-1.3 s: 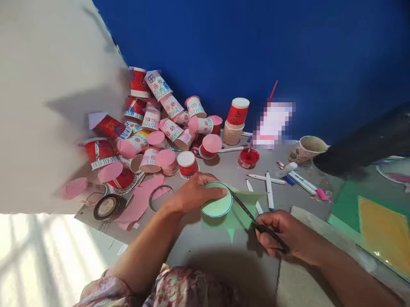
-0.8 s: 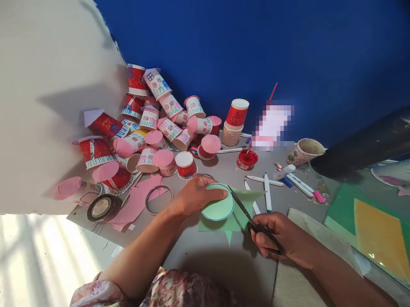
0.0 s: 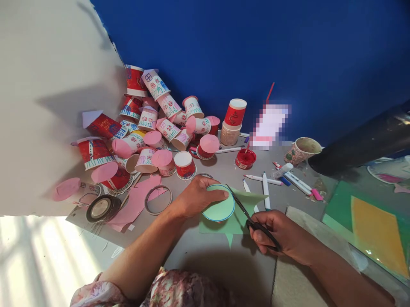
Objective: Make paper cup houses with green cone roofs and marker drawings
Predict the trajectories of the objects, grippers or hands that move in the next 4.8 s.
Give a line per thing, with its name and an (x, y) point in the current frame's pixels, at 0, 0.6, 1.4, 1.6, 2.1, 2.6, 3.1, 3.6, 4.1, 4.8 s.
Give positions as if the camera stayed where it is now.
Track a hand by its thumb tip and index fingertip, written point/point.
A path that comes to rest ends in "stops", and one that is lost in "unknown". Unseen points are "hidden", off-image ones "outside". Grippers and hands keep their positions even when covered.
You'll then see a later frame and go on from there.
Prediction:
green paper circle: (218, 203) (219, 204) (215, 207) (214, 208) (215, 214) (213, 217) (216, 217) (231, 215) (241, 205) (220, 204)
black-handled scissors: (250, 221) (251, 221) (251, 223) (251, 224) (253, 226) (254, 227) (259, 218) (254, 206) (265, 198) (248, 214)
green paper offcut: (249, 202) (250, 202) (244, 206) (242, 208) (247, 215) (246, 218) hidden hidden hidden hidden
left hand: (230, 196)/(224, 203) (232, 197)/(228, 204) (230, 203)/(224, 208) (232, 206)/(224, 210) (231, 211)/(223, 216) (229, 216)/(220, 221) (232, 217)/(224, 221) (247, 213)/(240, 200) (248, 197)/(245, 202) (228, 190)/(226, 198)
right hand: (251, 233)/(256, 240) (250, 234)/(257, 240) (252, 239)/(261, 245) (250, 241)/(263, 245) (250, 244)/(265, 248) (252, 250)/(268, 249) (253, 235)/(267, 236) (248, 233)/(248, 220) (247, 211)/(256, 213) (251, 230)/(250, 234)

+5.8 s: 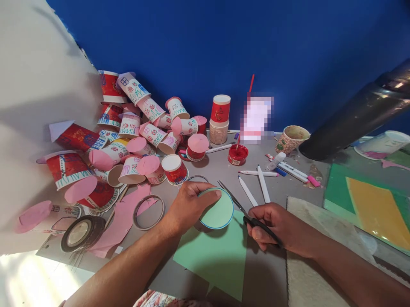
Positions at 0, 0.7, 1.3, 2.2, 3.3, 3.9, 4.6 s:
green paper circle: (217, 209) (216, 211) (215, 211) (215, 207) (213, 214) (211, 217) (219, 210)
black-handled scissors: (247, 215) (247, 216) (247, 217) (247, 216) (247, 221) (248, 224) (254, 205)
left hand: (225, 193)/(221, 206) (224, 194)/(218, 209) (223, 195)/(217, 208) (221, 192)/(220, 206) (226, 200)/(216, 212) (224, 203)/(219, 213) (229, 196)/(224, 206)
right hand: (248, 232)/(256, 237) (246, 238)/(260, 239) (244, 235)/(259, 238) (248, 233)/(258, 239) (246, 239)/(257, 243) (245, 245)/(260, 246) (244, 221)/(264, 225)

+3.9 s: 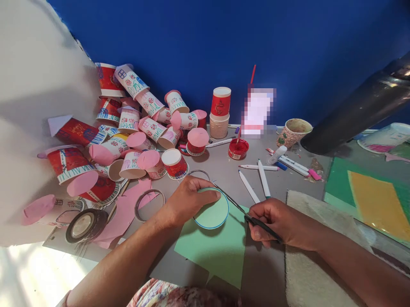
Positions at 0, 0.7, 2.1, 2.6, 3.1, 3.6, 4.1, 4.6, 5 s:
green paper circle: (211, 209) (218, 203) (231, 202) (234, 208) (234, 206) (236, 209) (236, 210) (237, 209) (236, 206)
black-handled scissors: (247, 216) (253, 198) (256, 198) (252, 191) (253, 188) (250, 191) (252, 192) (253, 191) (260, 193)
left hand: (224, 195)/(219, 206) (228, 189)/(224, 199) (232, 198)/(241, 193) (257, 225)/(250, 200) (247, 208)/(249, 201) (252, 212)/(247, 196) (255, 218)/(242, 221) (256, 218)/(243, 222) (249, 214)/(239, 219)
right hand: (244, 236)/(258, 237) (243, 213)/(263, 217) (252, 208)/(248, 193) (244, 206)/(250, 201) (244, 204)/(250, 194) (243, 208)/(253, 203) (245, 209)/(249, 203) (243, 209)/(249, 202) (246, 208)/(249, 199)

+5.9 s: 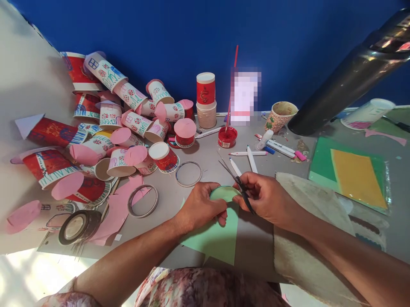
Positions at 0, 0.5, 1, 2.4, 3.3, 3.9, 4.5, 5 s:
green paper circle: (224, 194) (228, 191) (224, 183) (206, 171) (206, 174) (204, 175) (189, 161) (239, 204)
black-handled scissors: (240, 185) (245, 185) (257, 167) (233, 194) (230, 197) (230, 198) (235, 195) (233, 190)
left hand: (224, 207)/(227, 209) (226, 196)/(225, 203) (225, 185)/(220, 190) (206, 172)/(207, 177) (204, 171)/(207, 181) (205, 172)/(206, 179) (192, 161)/(193, 169) (224, 201)/(232, 203)
right hand: (234, 199)/(238, 194) (237, 195)/(240, 190) (241, 181)/(245, 171) (230, 208)/(237, 213) (231, 214)/(242, 219) (232, 213)/(242, 219) (232, 209)/(242, 213) (237, 203)/(239, 207)

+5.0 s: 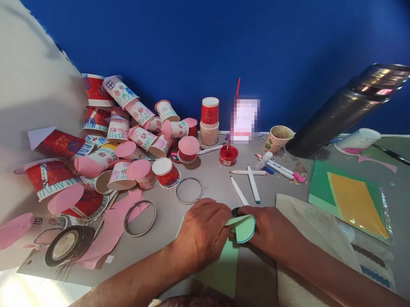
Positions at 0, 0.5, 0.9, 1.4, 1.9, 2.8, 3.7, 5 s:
green paper circle: (242, 228) (241, 227) (242, 231) (225, 206) (222, 210) (230, 222) (231, 228) (222, 202)
black-handled scissors: (236, 211) (235, 213) (235, 215) (237, 231) (229, 228) stops
left hand: (227, 223)/(235, 225) (231, 223)/(231, 231) (233, 226)/(233, 232) (225, 205)/(218, 220) (234, 213)/(226, 211) (228, 209)/(223, 210) (231, 214)/(225, 215) (216, 198)/(215, 199)
right hand: (240, 225)/(241, 229) (237, 227)/(238, 227) (239, 227)/(240, 228) (240, 232)/(238, 227) (230, 221)/(239, 223) (239, 212)/(243, 222) (238, 216)/(244, 227) (272, 166)/(270, 171)

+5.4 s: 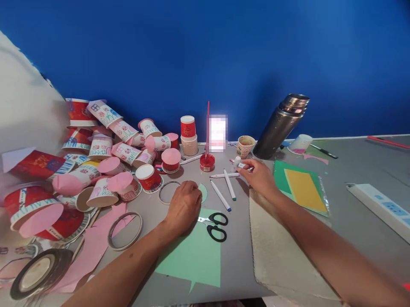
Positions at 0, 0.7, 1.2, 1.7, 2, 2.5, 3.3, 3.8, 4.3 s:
green paper circle: (199, 194) (200, 196) (200, 193) (201, 194) (201, 194) (200, 194) (200, 193) (197, 195) (195, 186)
small white glue bottle: (240, 164) (212, 183) (207, 184) (203, 183) (203, 183) (205, 188) (205, 181) (228, 162) (243, 170)
left hand: (198, 197)/(203, 201) (207, 216)/(201, 207) (209, 217)/(203, 204) (209, 218)/(203, 204) (209, 220)/(204, 204) (209, 221)/(204, 202) (209, 220)/(204, 201) (186, 199)/(191, 189) (186, 189)/(187, 193)
right hand: (239, 168)/(240, 164) (215, 183)/(211, 179) (204, 187)/(204, 186) (202, 185)/(202, 185) (201, 183)/(201, 183) (205, 185)/(205, 186) (204, 182)/(203, 182) (230, 163)/(228, 161) (243, 172)/(245, 171)

